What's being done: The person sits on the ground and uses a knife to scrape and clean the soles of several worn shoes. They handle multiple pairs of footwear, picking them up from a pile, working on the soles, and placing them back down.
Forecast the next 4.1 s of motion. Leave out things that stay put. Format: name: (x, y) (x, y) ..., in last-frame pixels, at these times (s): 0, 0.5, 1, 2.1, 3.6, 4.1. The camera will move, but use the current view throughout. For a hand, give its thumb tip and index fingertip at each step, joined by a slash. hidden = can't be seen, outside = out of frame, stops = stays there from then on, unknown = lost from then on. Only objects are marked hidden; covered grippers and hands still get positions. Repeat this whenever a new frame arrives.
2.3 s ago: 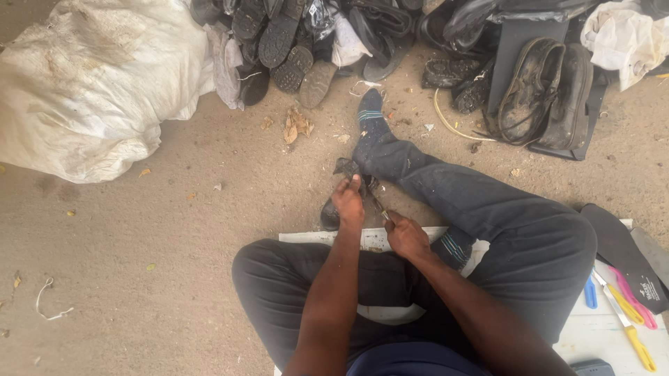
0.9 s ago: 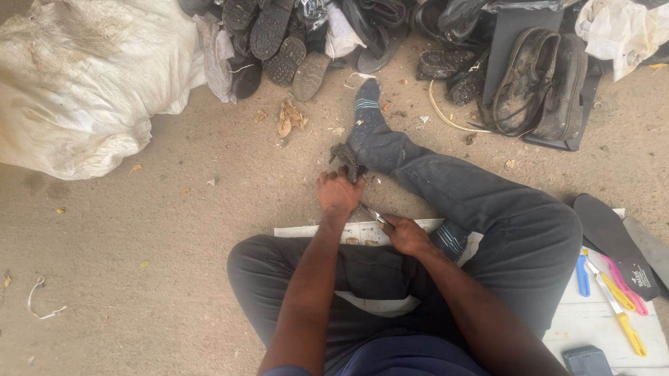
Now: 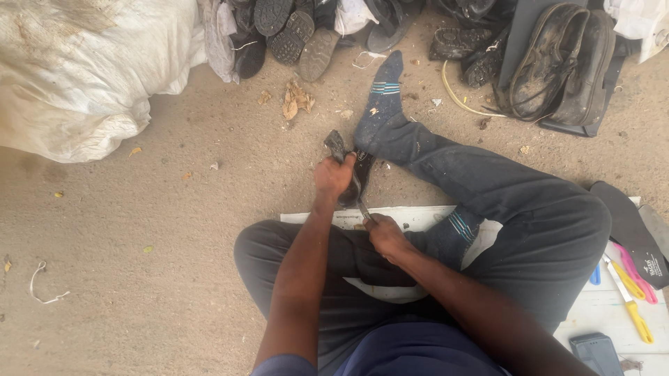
yellow-handled knife: (365, 213) (360, 223) (382, 185) (362, 207) (373, 208) (358, 197)
black leather shoe upper: (340, 159) (334, 163) (330, 164) (313, 190) (319, 239) (319, 247)
left hand: (352, 154)/(338, 166) (332, 146)/(345, 152) (326, 160)/(305, 145) (330, 184)/(319, 175) (330, 240)/(325, 247) (332, 252)/(328, 252)
right hand: (365, 221)/(365, 229) (356, 232)/(355, 236) (385, 197)/(387, 177) (366, 213)/(359, 198) (380, 215)/(377, 204) (367, 204)/(360, 195)

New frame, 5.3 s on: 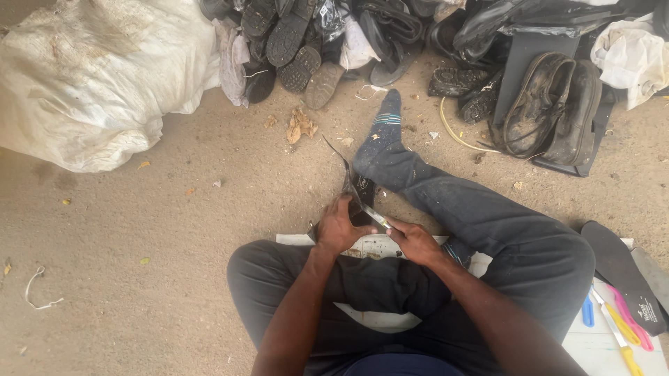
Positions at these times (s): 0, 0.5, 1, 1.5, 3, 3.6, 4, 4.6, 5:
yellow-handled knife: (385, 223) (393, 228) (390, 238) (380, 224) (398, 186) (524, 86) (405, 156) (356, 209) (385, 217)
black leather shoe upper: (346, 202) (343, 201) (344, 203) (294, 190) hidden hidden hidden hidden hidden
dusty shoe with loose laces: (534, 104) (534, 104) (534, 104) (534, 104) (534, 104) (523, 108) (409, 131) (331, 192) (293, 207)
dusty thick-soled shoe: (576, 113) (576, 113) (576, 113) (576, 113) (576, 113) (576, 113) (447, 110) (291, 169) (291, 169)
left hand: (374, 231)/(347, 195) (363, 230)/(345, 196) (369, 234)/(347, 197) (289, 214)/(282, 202) (30, 126)/(33, 130) (322, 205)/(316, 198) (314, 196)/(311, 193) (301, 192)/(303, 192) (304, 209)/(303, 211)
right hand: (386, 230)/(385, 214) (400, 241)/(398, 227) (390, 246)/(389, 231) (387, 233)/(384, 219) (398, 202)/(404, 197) (522, 104)/(540, 108) (431, 157)/(421, 150) (351, 224)/(353, 215) (390, 236)/(390, 239)

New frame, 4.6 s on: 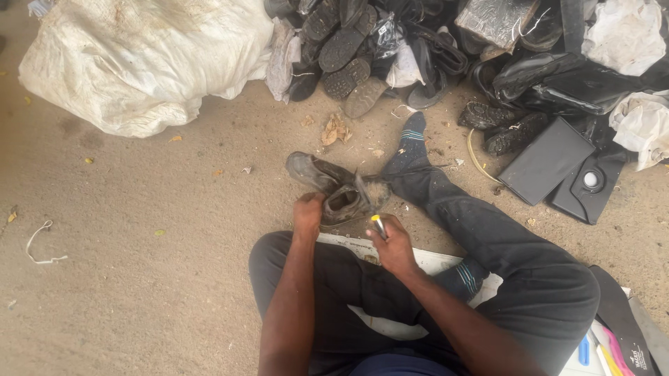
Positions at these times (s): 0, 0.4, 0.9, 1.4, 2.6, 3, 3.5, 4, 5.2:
yellow-handled knife: (376, 219) (401, 232) (406, 231) (395, 230) (343, 201) (341, 205) (360, 202) (354, 207) (398, 241)
dusty shoe with loose laces: (353, 200) (315, 207) (339, 217) (301, 160) (329, 196) (330, 194) (347, 178) (352, 176) (333, 191)
dusty thick-soled shoe: (317, 171) (317, 171) (341, 183) (321, 165) (327, 167) stops
left hand: (323, 195)/(323, 195) (323, 211)/(321, 213) (343, 211)/(360, 187) (317, 179)/(301, 176) (324, 207)/(315, 201) (320, 205)/(313, 208) (331, 200)/(330, 164) (334, 200)/(334, 169) (323, 195)/(320, 192)
right hand: (370, 232)/(371, 224) (404, 250)/(402, 254) (407, 247)/(404, 248) (396, 246)/(394, 245) (348, 203)/(345, 204) (349, 208)/(344, 212) (366, 204)/(360, 209) (350, 195)/(344, 204) (402, 252)/(401, 259)

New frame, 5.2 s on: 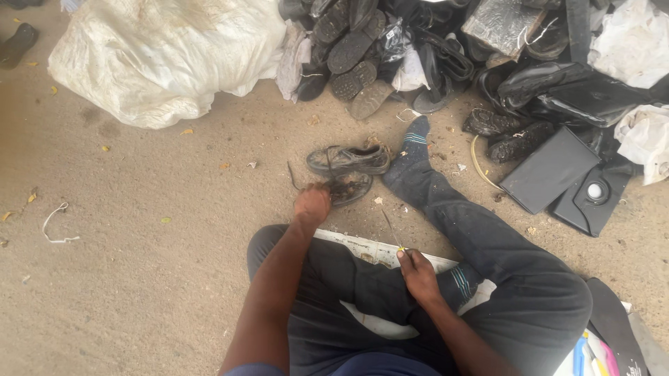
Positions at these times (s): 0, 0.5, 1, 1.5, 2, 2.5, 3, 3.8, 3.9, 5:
yellow-handled knife: (398, 242) (404, 238) (393, 240) (417, 223) (581, 93) (403, 229) (410, 240) (384, 216) (390, 231) (378, 217)
dusty shoe with loose laces: (337, 190) (361, 222) (369, 225) (353, 226) (359, 219) (361, 204) (367, 182) (367, 190) stops
dusty thick-soled shoe: (348, 160) (348, 160) (422, 110) (459, 129) stops
left hand: (327, 194)/(323, 191) (353, 202)/(348, 198) (423, 130)/(435, 113) (327, 227)/(323, 225) (334, 221)/(333, 214) (340, 218)/(335, 208) (366, 197)/(362, 192) (361, 206)/(363, 200) stops
right hand: (401, 253)/(400, 260) (399, 241)/(400, 248) (390, 245)/(391, 250) (411, 234)/(412, 236) (570, 123)/(587, 116) (408, 247)/(417, 235) (414, 256)/(419, 249) (392, 233)/(393, 221) (396, 246)/(397, 233) (382, 232)/(384, 221)

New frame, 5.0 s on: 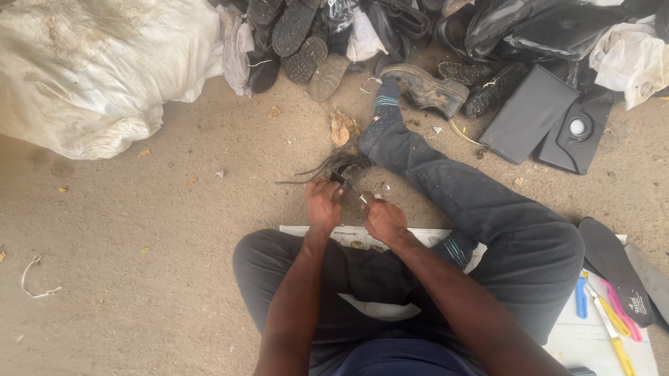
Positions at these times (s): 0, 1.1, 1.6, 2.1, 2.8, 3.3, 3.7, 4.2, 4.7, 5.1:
yellow-handled knife: (362, 197) (357, 213) (372, 222) (388, 234) (383, 237) (380, 233) (394, 249) (377, 195) (366, 204) (367, 242)
dusty shoe with loose laces: (344, 173) (345, 176) (363, 187) (377, 190) (380, 190) (376, 189) (368, 187) (316, 194) stops
left hand: (338, 190)/(338, 183) (345, 197)/(342, 192) (368, 205)/(368, 201) (378, 208)/(380, 205) (374, 202)/(380, 198) (366, 216)/(380, 208) (373, 223)/(375, 218) (363, 181)/(359, 176) (358, 181)/(358, 176) (349, 169)/(348, 169)
right hand: (368, 212)/(368, 200) (354, 215)/(352, 217) (369, 227)/(370, 235) (382, 240)/(388, 235) (374, 245)/(372, 245) (371, 236)/(371, 244) (390, 254)/(393, 246) (376, 201)/(376, 196) (369, 216)/(372, 210) (368, 248)/(369, 238)

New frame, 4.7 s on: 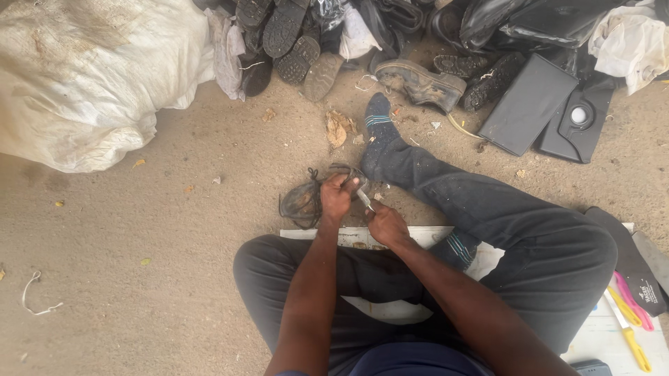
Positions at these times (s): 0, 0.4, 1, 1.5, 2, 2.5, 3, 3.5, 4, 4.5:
yellow-handled knife: (367, 203) (369, 241) (381, 208) (367, 205) (361, 237) (383, 219) (367, 229) (374, 200) (373, 235) (373, 236)
dusty shoe with loose laces: (317, 197) (319, 196) (334, 193) (337, 193) (338, 192) (339, 191) (340, 191) (344, 184) (343, 184) (350, 189)
left hand: (358, 180)/(357, 175) (348, 169)/(347, 168) (353, 191)/(343, 181) (353, 185)/(347, 181) (344, 181)/(342, 179) (342, 186)/(333, 188) (338, 181)/(331, 182) (344, 166)/(343, 170) (330, 171)/(334, 175) (322, 172)/(330, 171)
right hand: (370, 216)/(373, 209) (371, 247)/(372, 237) (383, 219)/(384, 213) (371, 216)/(370, 212) (364, 246)/(362, 247) (390, 234)/(390, 227) (370, 239)/(372, 239) (376, 206)/(375, 201) (376, 244)/(378, 244) (372, 248)/(377, 244)

